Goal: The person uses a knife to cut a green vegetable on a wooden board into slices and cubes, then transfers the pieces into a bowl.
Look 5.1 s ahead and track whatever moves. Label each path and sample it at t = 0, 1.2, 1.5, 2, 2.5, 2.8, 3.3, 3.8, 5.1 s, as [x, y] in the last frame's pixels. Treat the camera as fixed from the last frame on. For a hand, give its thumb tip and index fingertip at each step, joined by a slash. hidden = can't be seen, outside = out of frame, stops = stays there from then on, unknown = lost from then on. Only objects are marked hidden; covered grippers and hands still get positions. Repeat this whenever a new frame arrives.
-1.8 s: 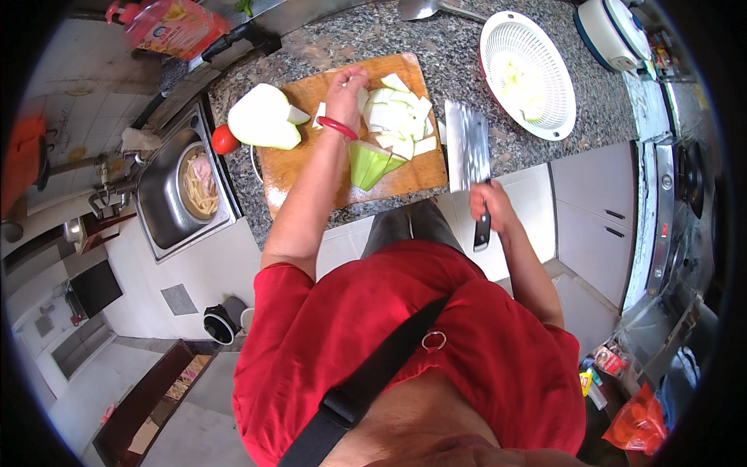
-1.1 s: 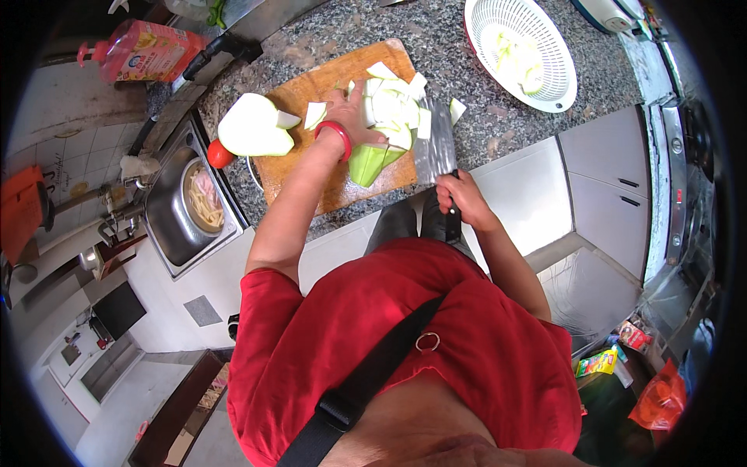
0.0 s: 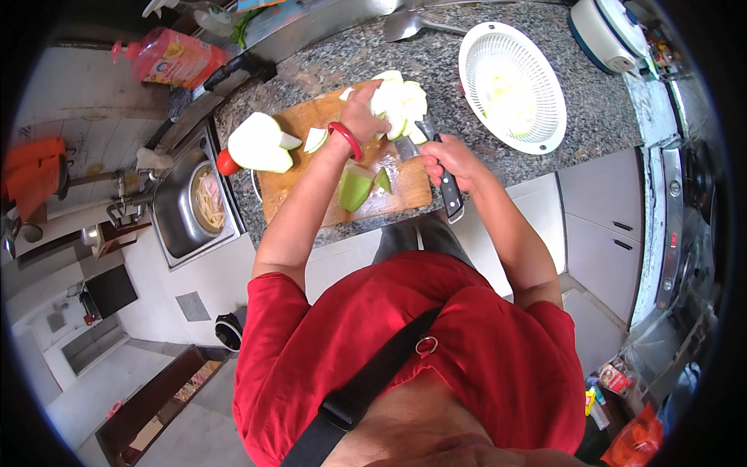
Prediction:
cleaver with black handle: [427, 147] [547, 102] [545, 102] [496, 107] [524, 107] [525, 111] [549, 112] [439, 156] [394, 167]
small green gourd wedge: hidden [345, 160] [345, 160] [337, 155] [306, 182] stops
small green gourd wedge: [383, 180] [383, 180] [383, 180] [383, 180] [383, 180] [383, 180] [383, 180] [382, 180] [299, 212]
bunch of pale gourd slices: [399, 105] [516, 106] [494, 95] stops
left hand: [388, 127]/[380, 84] [502, 107]/[501, 99] [341, 141]/[346, 126] [336, 161]/[331, 153] [304, 192]/[297, 187] [411, 140]/[410, 129] [460, 147]/[462, 141] [392, 187]/[380, 188] [371, 197]/[352, 180]
right hand: [421, 151]/[428, 154] [548, 133]/[549, 138] [547, 137]/[548, 138] [506, 144]/[509, 145] [528, 142]/[530, 145] [528, 149]/[531, 149] [547, 153]/[551, 157] [466, 188]/[466, 183] [424, 187]/[429, 172]

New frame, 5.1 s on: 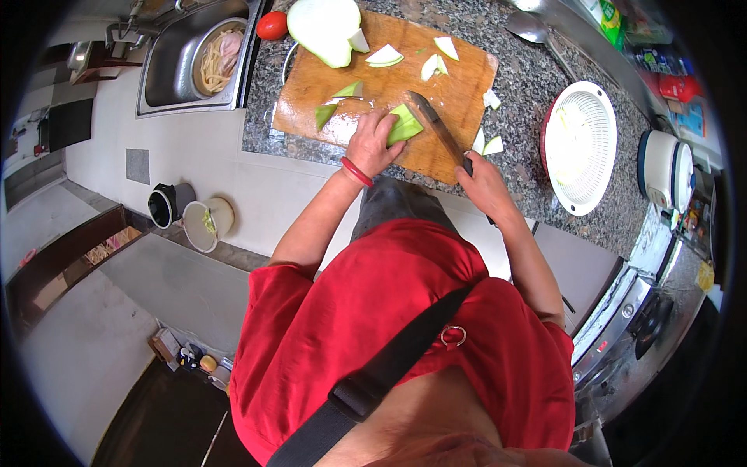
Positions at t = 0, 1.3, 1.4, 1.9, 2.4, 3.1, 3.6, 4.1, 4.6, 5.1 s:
cleaver with black handle: [441, 132] [441, 122] [439, 114] [440, 125] [439, 125] [440, 125] [439, 127] [438, 125] [437, 117] [440, 113]
large green gourd chunk: [403, 124] [431, 116] [433, 114] [430, 118] stops
left hand: [401, 144]/[397, 118] [427, 136]/[433, 119] [427, 134]/[435, 117] [426, 136]/[431, 121] [425, 136]/[431, 121] [427, 135]/[432, 120] [424, 136]/[430, 120] [425, 135]/[429, 122] stops
right hand: [459, 168]/[468, 158] [468, 162]/[475, 154] [465, 153]/[471, 144] [469, 167]/[476, 158] [470, 168]/[478, 158] [472, 166]/[478, 158] [473, 170]/[479, 159] [470, 165]/[475, 155] [466, 156]/[469, 145] [464, 151]/[469, 141]

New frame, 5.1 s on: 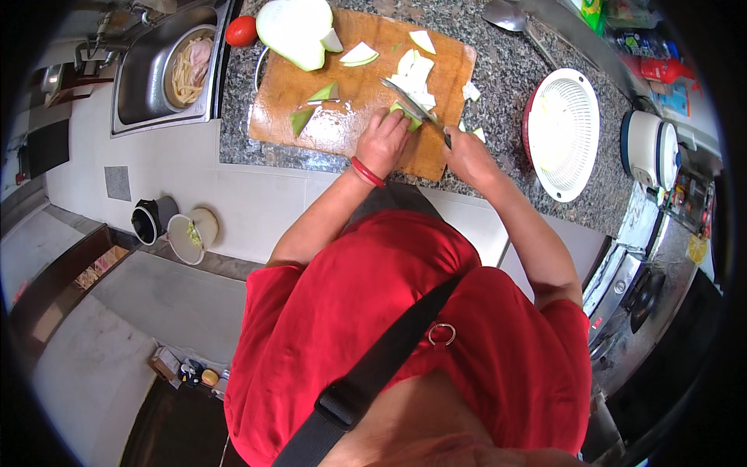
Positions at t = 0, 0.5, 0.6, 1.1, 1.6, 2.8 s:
cleaver with black handle: [418, 109] [412, 113] [415, 112] [410, 111] [405, 115] [400, 116]

